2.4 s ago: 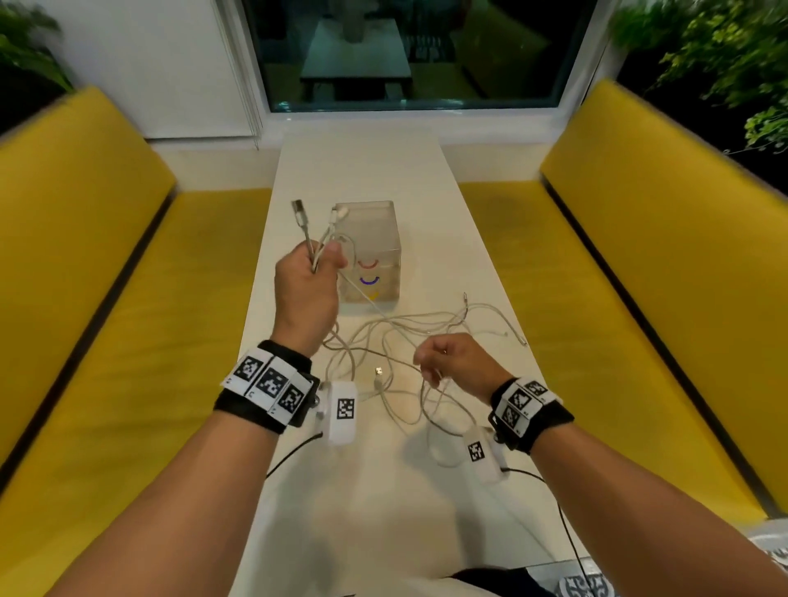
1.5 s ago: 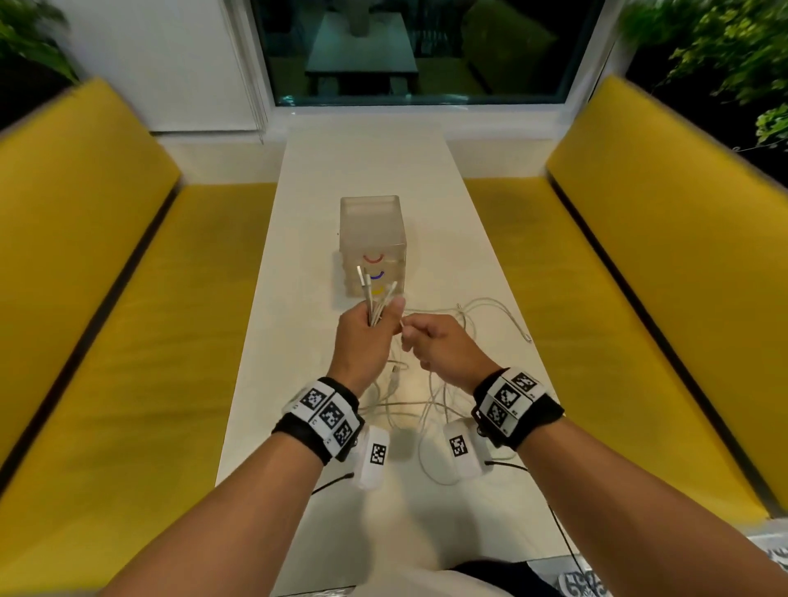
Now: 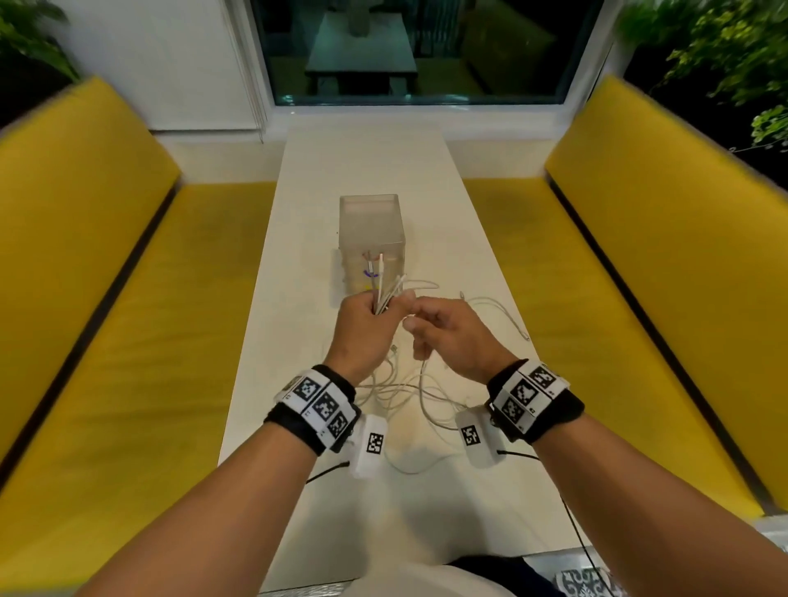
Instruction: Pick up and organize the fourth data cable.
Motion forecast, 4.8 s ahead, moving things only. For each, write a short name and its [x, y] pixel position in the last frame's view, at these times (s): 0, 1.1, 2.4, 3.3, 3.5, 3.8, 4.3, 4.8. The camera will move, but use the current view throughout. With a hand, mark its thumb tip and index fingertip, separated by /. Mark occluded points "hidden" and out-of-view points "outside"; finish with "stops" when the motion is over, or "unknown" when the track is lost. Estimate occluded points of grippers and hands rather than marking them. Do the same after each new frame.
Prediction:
bundle of white data cables: [396, 363] [380, 344] [376, 351] [391, 346] [394, 340] [397, 343] [393, 339] [383, 325]
left hand: [408, 290]/[398, 318] [314, 225]/[302, 256] [324, 265]/[323, 297] [359, 275]/[371, 288] [376, 271]/[397, 279] [391, 265]/[403, 278] [379, 258]/[391, 269] [330, 219]/[342, 244]
right hand: [410, 320]/[401, 322] [491, 359]/[494, 328] [488, 380]/[491, 393] [442, 265]/[439, 263] [399, 270]/[398, 271] [397, 273]/[412, 280] [416, 309]/[414, 296] [460, 353]/[448, 314]

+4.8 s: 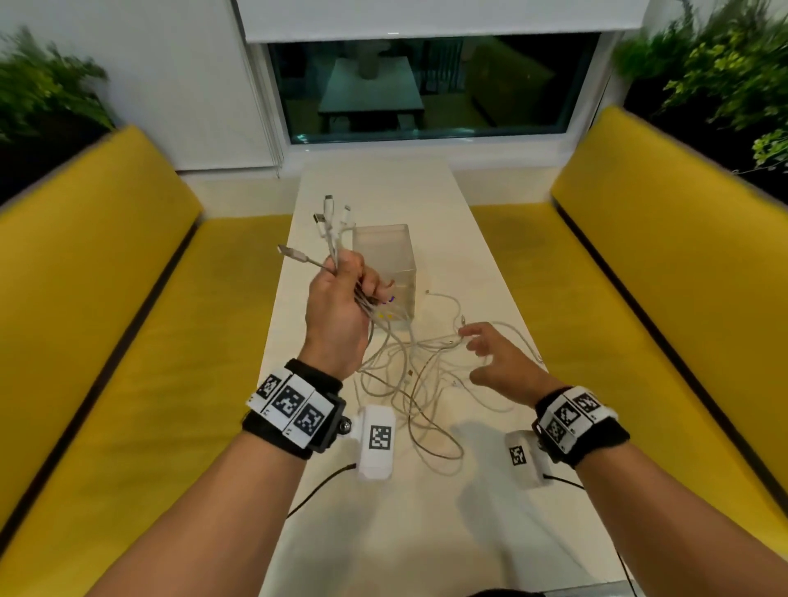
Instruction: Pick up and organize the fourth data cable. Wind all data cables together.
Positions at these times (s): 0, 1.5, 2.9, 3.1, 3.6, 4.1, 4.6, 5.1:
bundle of white data cables: [396, 351] [410, 355] [410, 388] [400, 411] [411, 382] [404, 364] [399, 349] [383, 337]
left hand: [345, 252]/[357, 275] [315, 269]/[326, 297] [339, 315]/[349, 333] [392, 324]/[392, 352] [416, 339]/[433, 375] [390, 356]/[379, 378] [354, 333]/[357, 354] [378, 323]/[375, 361]
right hand: [473, 377]/[459, 339] [470, 360]/[479, 374] [438, 385]/[452, 407] [412, 400]/[436, 418] [424, 366]/[438, 370] [419, 360]/[450, 371] [433, 356]/[450, 378] [395, 342]/[402, 376]

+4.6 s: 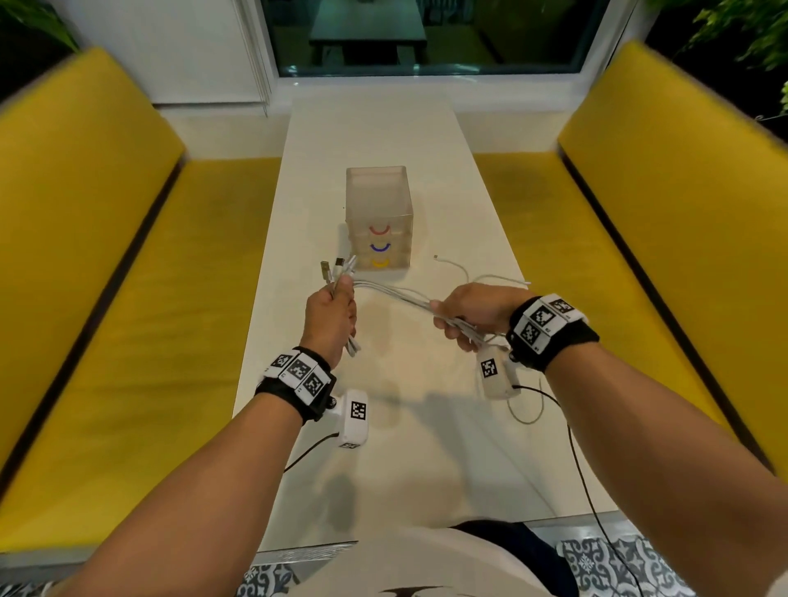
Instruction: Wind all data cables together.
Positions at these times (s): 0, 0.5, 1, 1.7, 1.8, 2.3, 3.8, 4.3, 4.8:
bundle of white data cables: [394, 295] [377, 281] [379, 308] [365, 322] [363, 321] [359, 334] [384, 319] [366, 310] [370, 272]
left hand: [347, 278]/[350, 299] [372, 266]/[368, 307] [368, 264]/[391, 300] [348, 252]/[356, 285] [343, 252]/[352, 285] [342, 262]/[349, 297] [400, 317]/[397, 340] [378, 291]/[374, 313] [375, 262]/[373, 288]
right hand: [428, 303]/[445, 325] [389, 287]/[396, 322] [380, 330]/[398, 352] [387, 351]/[415, 367] [388, 358]/[420, 367] [392, 369]/[427, 381] [445, 327]/[463, 329] [456, 321]/[447, 325] [443, 308]/[443, 301]

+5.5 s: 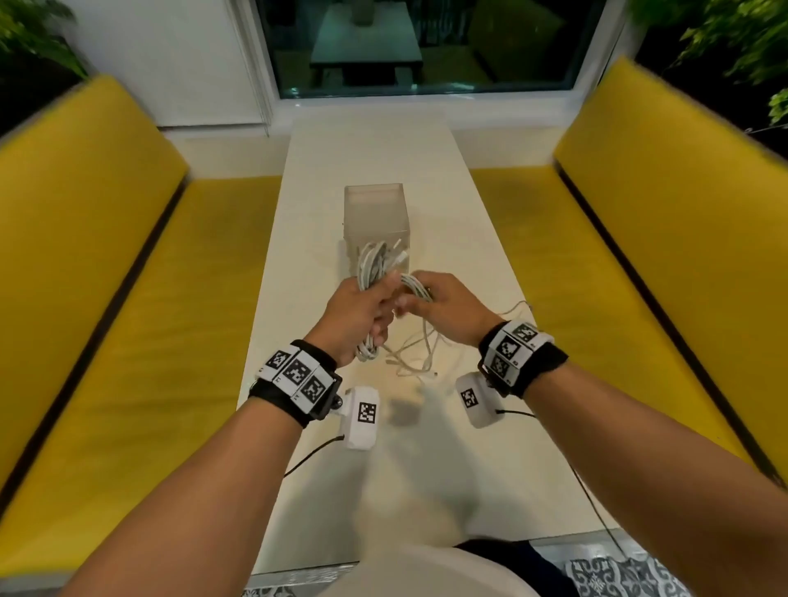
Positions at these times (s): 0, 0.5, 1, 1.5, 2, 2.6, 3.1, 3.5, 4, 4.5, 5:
bundle of white data cables: [379, 289] [351, 308] [377, 306] [379, 304] [376, 323] [350, 311] [374, 316] [375, 323] [381, 316] [370, 306] [370, 269]
left hand: [396, 273]/[390, 299] [339, 271]/[349, 311] [406, 295]/[389, 326] [389, 288]/[399, 305] [382, 305]/[387, 324] [360, 284]/[363, 305] [386, 295]/[386, 321] [392, 300]/[388, 323] [417, 308]/[409, 321] [389, 295]/[389, 319] [389, 253]/[394, 277]
right hand: [397, 301]/[398, 297] [422, 334]/[432, 348] [401, 307]/[396, 311] [386, 341]/[398, 282] [400, 367]/[398, 346] [432, 380]/[430, 353] [406, 338]/[392, 363] [429, 328]/[415, 330] [395, 346]/[389, 358] [409, 340]/[392, 328] [407, 316]/[402, 303]

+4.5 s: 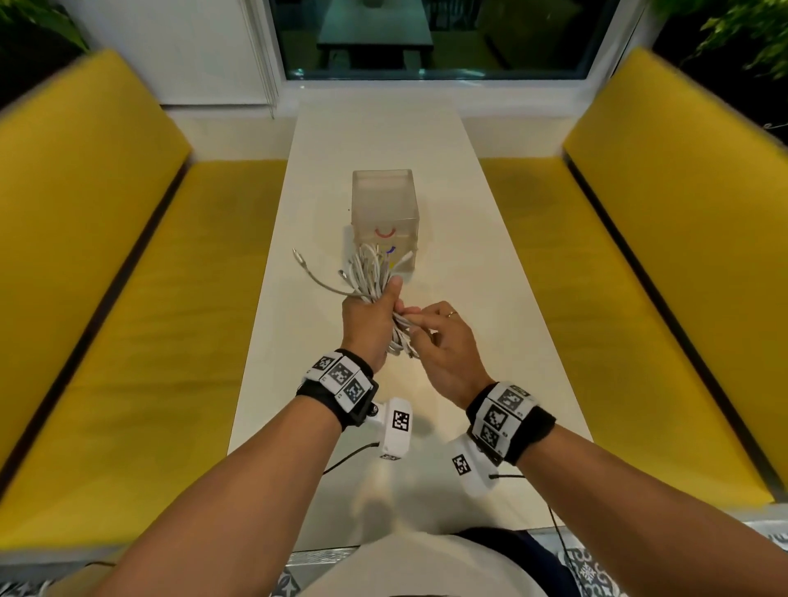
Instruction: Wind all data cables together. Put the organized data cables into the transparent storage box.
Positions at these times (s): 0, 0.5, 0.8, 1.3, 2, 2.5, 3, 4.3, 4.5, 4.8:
bundle of white data cables: [379, 293] [380, 255] [380, 277] [396, 314] [396, 296] [384, 291] [369, 275] [343, 228] [353, 233] [380, 222]
transparent drawer with red handle: [385, 215] [385, 215] [385, 215] [385, 215] [385, 215] [385, 215] [385, 215] [387, 209] [387, 214] [392, 236]
left hand: [399, 282]/[398, 307] [400, 239]/[404, 264] [405, 261]/[399, 282] [420, 306]/[411, 316] [420, 283]/[417, 294] [400, 287]/[399, 298] [389, 262]/[381, 284] [355, 207]/[349, 222] [367, 213]/[346, 222] [384, 223]/[374, 214]
right hand: [417, 328]/[401, 315] [417, 304]/[412, 291] [407, 315]/[400, 310] [423, 276]/[400, 279] [416, 307]/[410, 309] [406, 332]/[391, 316] [415, 296]/[407, 296] [390, 235]/[389, 238] [388, 240]/[387, 247] [394, 270]/[391, 276]

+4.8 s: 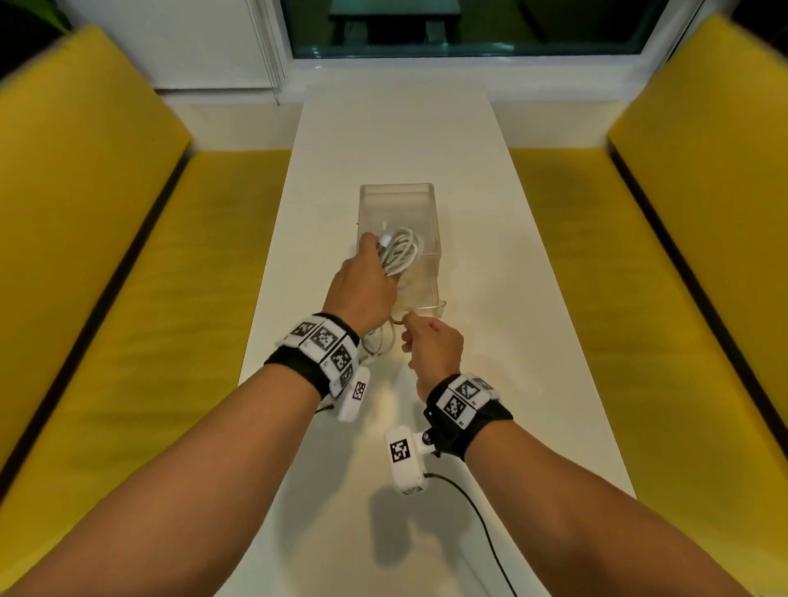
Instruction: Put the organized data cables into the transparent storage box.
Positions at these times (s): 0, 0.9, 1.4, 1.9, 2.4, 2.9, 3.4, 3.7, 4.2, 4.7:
bundle of white data cables: [392, 265] [421, 283] [421, 301] [421, 284] [424, 285] [413, 290] [407, 286] [414, 290] [409, 282] [406, 293]
left hand: [397, 266]/[383, 254] [405, 293]/[395, 272] [396, 300]/[398, 289] [433, 296]/[408, 256] [429, 276]/[413, 264] [411, 271]/[398, 271] [407, 296]/[393, 287] [391, 294]/[391, 287] [411, 273]/[395, 276] [407, 323]/[395, 287]
right hand: [407, 321]/[404, 329] [412, 332]/[412, 342] [414, 331]/[415, 341] [408, 336]/[412, 347] [409, 333]/[411, 343] stops

